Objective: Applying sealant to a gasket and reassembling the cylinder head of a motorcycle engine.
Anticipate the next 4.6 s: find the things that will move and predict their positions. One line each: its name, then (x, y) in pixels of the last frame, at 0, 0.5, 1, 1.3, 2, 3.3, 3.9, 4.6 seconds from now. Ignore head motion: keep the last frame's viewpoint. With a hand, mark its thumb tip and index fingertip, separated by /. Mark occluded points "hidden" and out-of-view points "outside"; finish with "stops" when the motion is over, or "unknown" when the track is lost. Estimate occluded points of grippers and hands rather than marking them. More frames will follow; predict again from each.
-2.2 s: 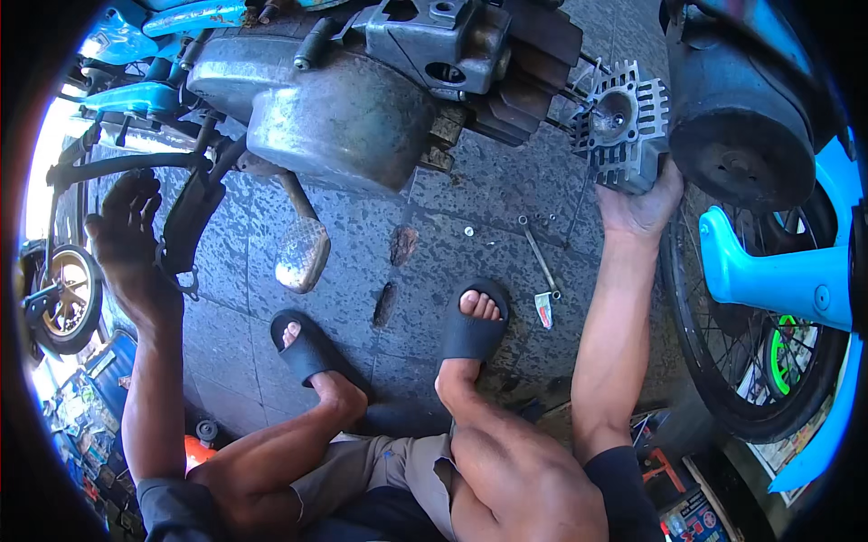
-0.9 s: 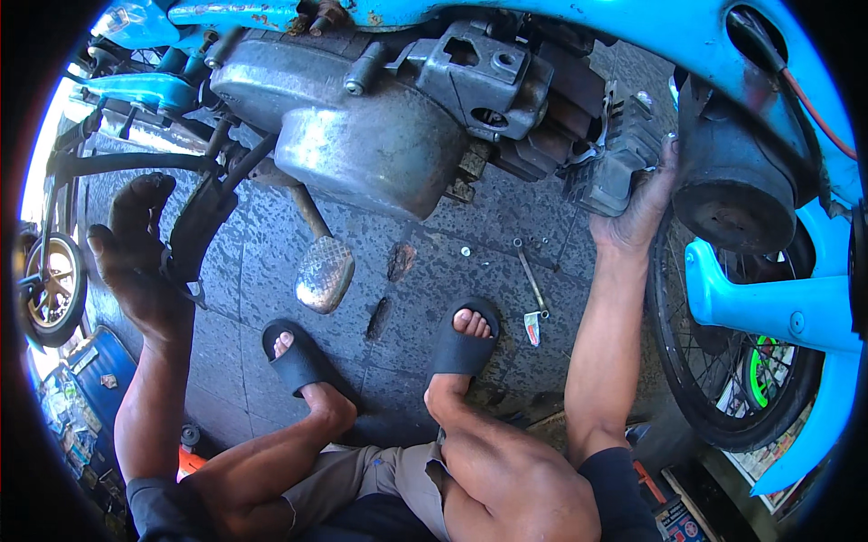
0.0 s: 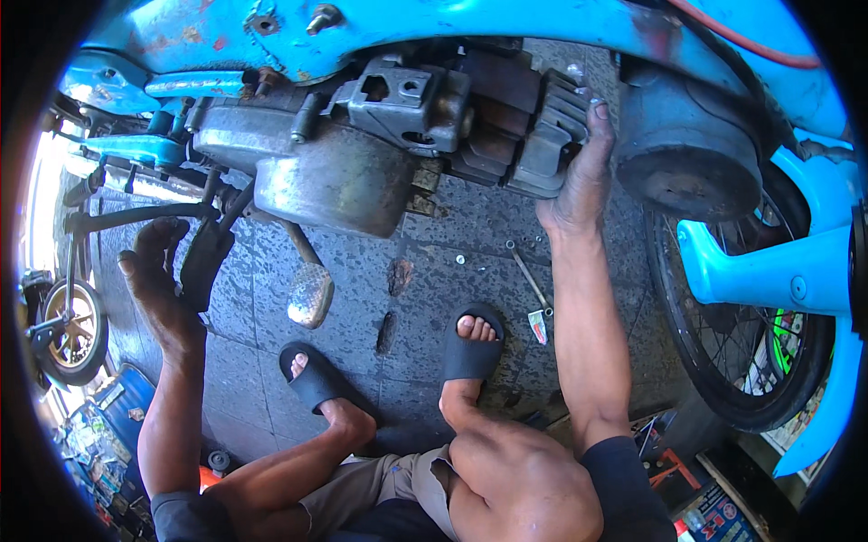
finned metal cylinder head: (553, 135) (547, 136) (544, 152) stops
sealant tube: (538, 327) (538, 327) (538, 327) (538, 327) (538, 327) hidden (474, 357) hidden
small white tube cap: (460, 259) (460, 259) (460, 259) (460, 259) (460, 259) (381, 295) hidden hidden
left hand: (122, 256)/(171, 223) (120, 247)/(164, 216) (107, 249)/(135, 226) (123, 289)/(152, 253) (298, 433)/(327, 447) (388, 300)/(375, 293) (426, 335)/(416, 316) (411, 355)/(412, 338)
right hand: (608, 111)/(565, 88) (632, 130)/(581, 84) (544, 338)/(534, 349) (519, 390)/(516, 400) (522, 384)/(515, 387) (450, 254)/(460, 244) (449, 337)/(447, 319) (433, 356)/(441, 340)

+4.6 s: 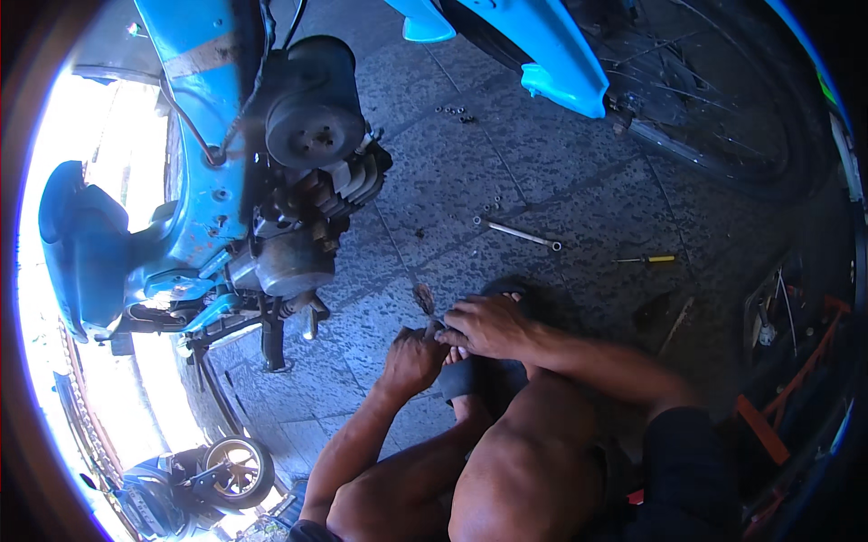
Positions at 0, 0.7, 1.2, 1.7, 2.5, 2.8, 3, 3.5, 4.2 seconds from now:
dark rag: (655, 314) (655, 314) hidden hidden hidden (492, 298) (472, 321) (617, 313) (636, 327)
left hand: (445, 347)/(439, 334) (470, 336)/(463, 314) (486, 322)/(483, 316) (479, 355)/(474, 351) (503, 346)/(494, 323) (481, 296)/(465, 288) (459, 293)/(451, 294) (413, 339)/(416, 343) (411, 350)/(410, 358)
right hand: (445, 336)/(453, 322) (480, 310)/(480, 310) (538, 275)/(542, 259) (637, 352)/(643, 350) (630, 331)/(633, 320) (503, 242)/(493, 252) (481, 297)/(469, 282) (638, 279)/(643, 286) (569, 286)/(574, 281)

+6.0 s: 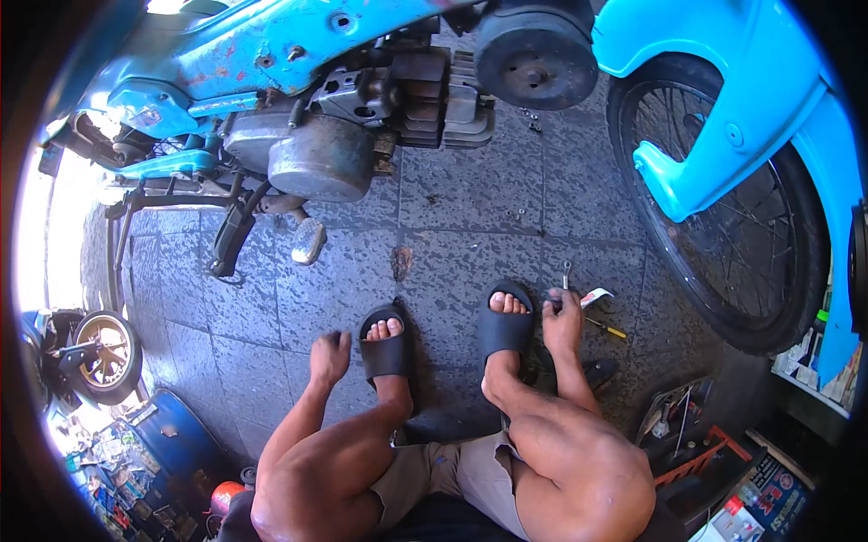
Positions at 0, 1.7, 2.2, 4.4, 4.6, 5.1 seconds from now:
sealant tube: (594, 295) (594, 295) (594, 295) (604, 300) (492, 278) (466, 273)
small white tube cap: hidden hidden hidden hidden (465, 303) (432, 294)
steel wrench: (566, 285) (550, 309) stops
left hand: (348, 333)/(344, 343) (439, 337)/(436, 340) (432, 339)/(428, 342) (367, 284)/(370, 283) (458, 306)/(457, 296) (449, 286)/(445, 289)
right hand: (551, 302)/(554, 295) (474, 313)/(471, 306) (469, 313)/(466, 307) (626, 314)/(601, 315) (502, 270)/(497, 273) (470, 273)/(468, 269)

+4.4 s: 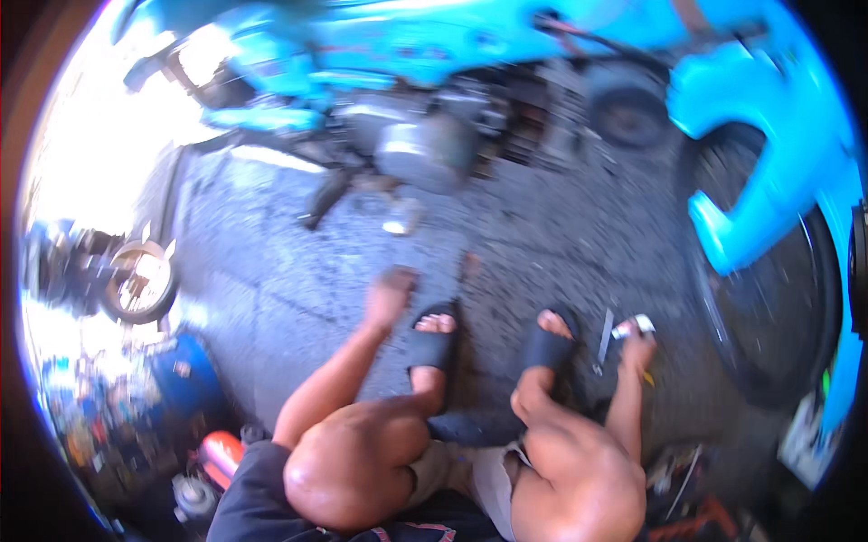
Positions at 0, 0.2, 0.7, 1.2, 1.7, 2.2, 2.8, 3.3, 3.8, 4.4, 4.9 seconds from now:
sealant tube: (632, 327) (539, 289) (523, 280) (523, 278) (520, 277) (534, 275) (554, 277) (565, 231) (461, 256) (433, 338) (453, 363)
metal ring gasket: hidden hidden hidden hidden hidden hidden (335, 213) (371, 235) (423, 295) (408, 310) (387, 289)
small white tube cap: hidden (506, 307) (478, 292) (476, 291) (480, 289) (428, 286) (371, 282) hidden hidden hidden hidden
left hand: (411, 278)/(413, 279) (498, 309)/(498, 302) (493, 290)/(488, 294) (485, 278)/(490, 302) (481, 279)/(487, 294) (414, 268)/(402, 275) (277, 224)/(284, 216) (274, 267)/(284, 265) (267, 368)/(288, 363) (263, 408)/(281, 399) (242, 391)/(265, 381)
right hand: (651, 342)/(627, 340) (543, 285)/(538, 288) (514, 282)/(513, 278) (513, 280)/(512, 274) (514, 279)/(512, 272) (527, 278)/(524, 276) (548, 285)/(537, 280) (528, 271)/(520, 240) (306, 369)/(296, 327) (281, 423)/(257, 410) (315, 438)/(293, 429)

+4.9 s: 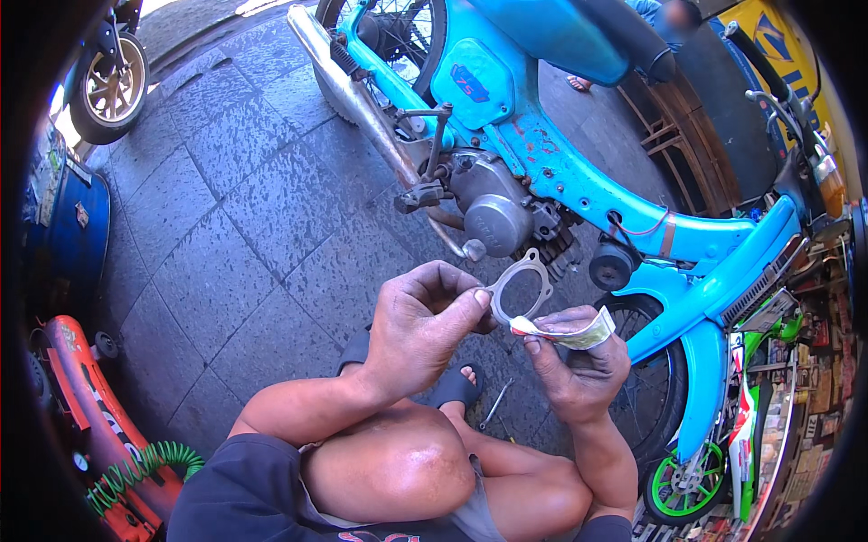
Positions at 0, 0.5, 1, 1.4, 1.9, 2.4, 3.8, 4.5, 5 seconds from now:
sealant tube: (564, 332) (600, 312) (600, 305) (589, 330) (565, 337) (612, 303) (603, 306) (575, 319) (577, 324)
metal ring gasket: (521, 291) (525, 304) (531, 317) (528, 302) (531, 300) (526, 294) (531, 291) (548, 290) (535, 279)
left hand: (485, 292)/(483, 296) (491, 302)/(489, 305) (499, 316)/(495, 316) (491, 298)/(488, 301) (495, 299)/(492, 302) (485, 289)/(486, 293) (500, 298)/(495, 297) (514, 321)/(511, 312) (504, 301)/(502, 295)
right hand: (532, 338)/(541, 324) (570, 314)/(583, 302) (566, 310)/(580, 297) (557, 334)/(568, 323) (531, 342)/(541, 330) (609, 311)/(611, 292) (576, 311)/(590, 291) (544, 316)/(556, 306) (549, 324)/(560, 315)

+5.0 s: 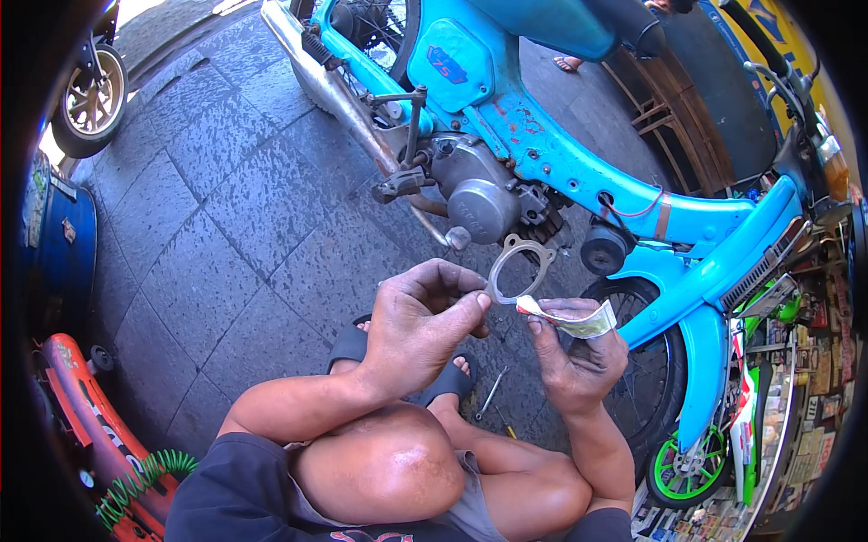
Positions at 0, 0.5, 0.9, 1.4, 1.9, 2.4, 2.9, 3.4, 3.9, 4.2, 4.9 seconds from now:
sealant tube: (567, 317) (602, 298) (576, 308) (598, 299) (593, 303) (584, 319) (552, 323) (550, 303) (544, 308) (552, 300) (596, 282)
metal ring gasket: (519, 270) (526, 286) (530, 291) (531, 295) (528, 294) (521, 278) (522, 274) (526, 273) (519, 271) (527, 275) (516, 277)
left hand: (485, 295)/(484, 288) (492, 308)/(489, 301) (497, 316)/(494, 306) (498, 318)/(495, 309) (493, 318)/(491, 307) (486, 298)/(480, 291) (489, 296)/(484, 290) (487, 296)/(487, 288) (483, 292)/(483, 284) (489, 299)/(488, 290) (482, 295)/(478, 287)
right hand: (537, 318)/(548, 308) (571, 295)/(584, 285) (543, 306)/(558, 297) (566, 293)/(580, 287) (558, 298)/(572, 289) (555, 318)/(563, 313) (521, 325)/(531, 315) (518, 305)/(529, 291) (516, 314)/(525, 298) (522, 306)/(531, 293) (568, 278)/(580, 265)

